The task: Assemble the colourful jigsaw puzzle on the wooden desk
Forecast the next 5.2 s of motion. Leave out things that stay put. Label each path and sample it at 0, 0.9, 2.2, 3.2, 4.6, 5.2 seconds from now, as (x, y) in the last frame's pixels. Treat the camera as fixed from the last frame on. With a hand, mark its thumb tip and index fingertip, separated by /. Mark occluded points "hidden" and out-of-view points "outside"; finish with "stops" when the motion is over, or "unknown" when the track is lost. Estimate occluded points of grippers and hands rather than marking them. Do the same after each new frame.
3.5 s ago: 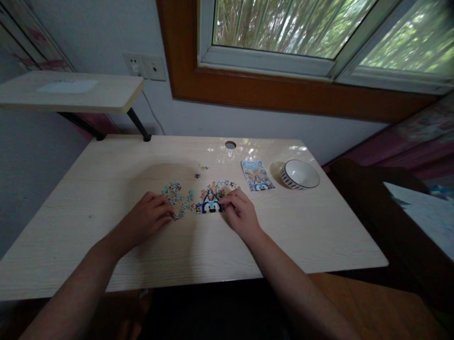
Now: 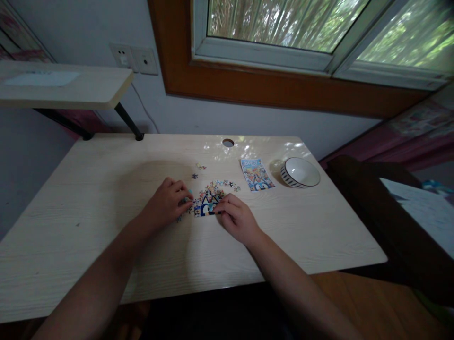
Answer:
right hand: (223, 212)/(213, 214) (222, 212)/(212, 215) (223, 212)/(212, 215) (223, 212)/(212, 215) (212, 216)/(202, 203) (210, 217)/(200, 206)

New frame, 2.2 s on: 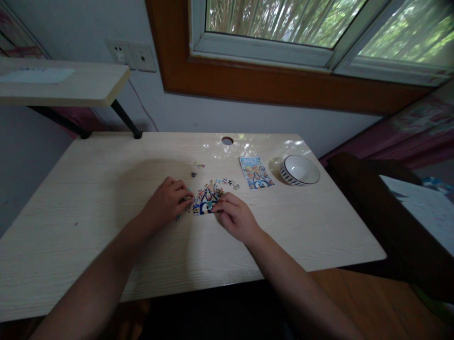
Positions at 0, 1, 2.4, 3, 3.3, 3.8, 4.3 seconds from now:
left hand: (193, 201)/(194, 199) (194, 203)/(191, 202) (192, 200)/(192, 200) (195, 203)/(194, 202) (195, 203)/(194, 202) (176, 180)/(180, 180) (154, 170)/(158, 165)
right hand: (222, 210)/(211, 213) (222, 210)/(211, 213) (212, 214)/(201, 202) (209, 215)/(199, 204) (209, 215)/(199, 204) (220, 204)/(214, 190) (238, 192)/(234, 183)

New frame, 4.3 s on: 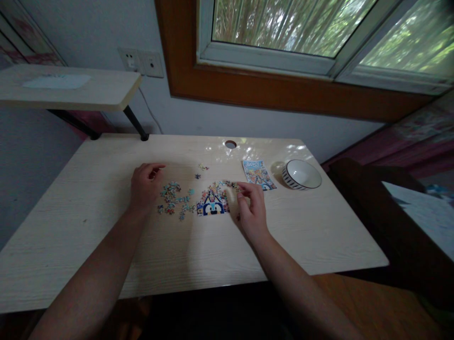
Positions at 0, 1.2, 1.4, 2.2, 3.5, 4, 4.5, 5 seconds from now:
small pale patterned jigsaw piece: hidden (238, 217) (238, 215) (238, 212) (238, 208) stops
left hand: (160, 171)/(164, 167) (162, 172)/(165, 169) (163, 171)/(166, 169) (164, 172)/(167, 170) (166, 173)/(169, 172) (167, 174)/(169, 172) (170, 176)/(173, 175) (178, 179)/(182, 180)
right hand: (241, 195)/(237, 185) (240, 220)/(238, 212) (242, 218)/(237, 211) (242, 216)/(237, 209) (245, 211)/(238, 199) (243, 213)/(238, 206) (244, 209)/(239, 207) (242, 209)/(238, 206)

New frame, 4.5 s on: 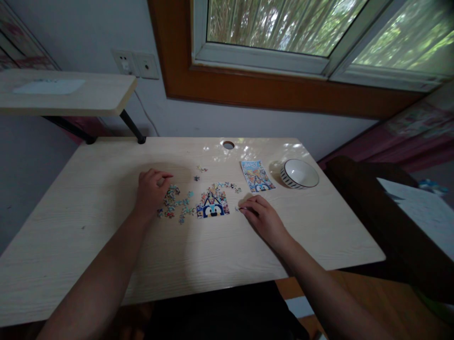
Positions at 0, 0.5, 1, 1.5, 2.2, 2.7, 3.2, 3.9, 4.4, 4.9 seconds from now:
small pale patterned jigsaw piece: (238, 209) (236, 208) (236, 207) (236, 208) (236, 208) (236, 208) (236, 208) (236, 208) (236, 210) (213, 199)
left hand: (168, 179)/(172, 178) (177, 182)/(181, 182) (177, 183)/(181, 183) (177, 183)/(181, 183) (177, 183)/(181, 183) (178, 184)/(182, 183) (177, 183)/(181, 184) (173, 181)/(178, 182) (174, 181)/(178, 182) (167, 178)/(172, 178)
right hand: (243, 209)/(239, 207) (242, 210)/(237, 207) (244, 212)/(238, 204) (243, 211)/(237, 206) (242, 210)/(236, 207) (244, 211)/(238, 204) (242, 210)/(237, 207) (242, 211)/(238, 209) (242, 212)/(242, 213) (214, 200)/(214, 200)

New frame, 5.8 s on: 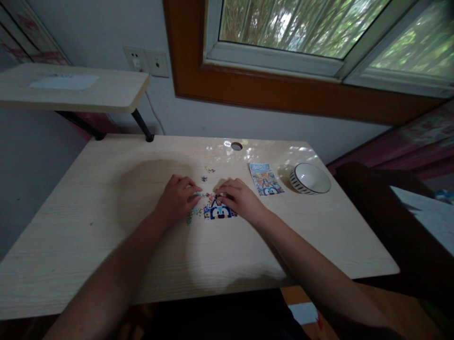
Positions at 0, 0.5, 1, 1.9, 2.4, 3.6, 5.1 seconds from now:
left hand: (200, 196)/(201, 192) (205, 199)/(204, 198) (206, 200)/(205, 198) (198, 195)/(198, 195) (199, 197)/(199, 199) (198, 196)/(199, 197) (149, 165)/(158, 167)
right hand: (218, 198)/(214, 194) (216, 207)/(211, 196) (217, 206)/(208, 199) (220, 204)/(212, 197) (217, 208)/(209, 199) stops

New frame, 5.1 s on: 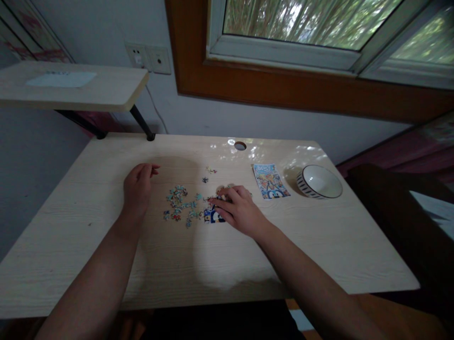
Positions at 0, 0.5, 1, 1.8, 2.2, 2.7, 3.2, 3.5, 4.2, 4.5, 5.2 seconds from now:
left hand: (149, 165)/(158, 167) (153, 167)/(162, 169) (154, 167)/(162, 169) (156, 167)/(163, 170) (156, 168)/(164, 170) (158, 168)/(165, 171) (158, 168)/(165, 170) (160, 169)/(166, 171) (166, 173)/(169, 175) stops
right hand: (217, 210)/(210, 201) (217, 211)/(210, 201) (217, 210)/(210, 201) (219, 210)/(210, 201) (220, 208)/(212, 199) (222, 207)/(213, 199) (233, 199)/(223, 192) (258, 182)/(250, 174) (259, 180)/(253, 177) (250, 189)/(244, 186) (246, 194)/(243, 192)

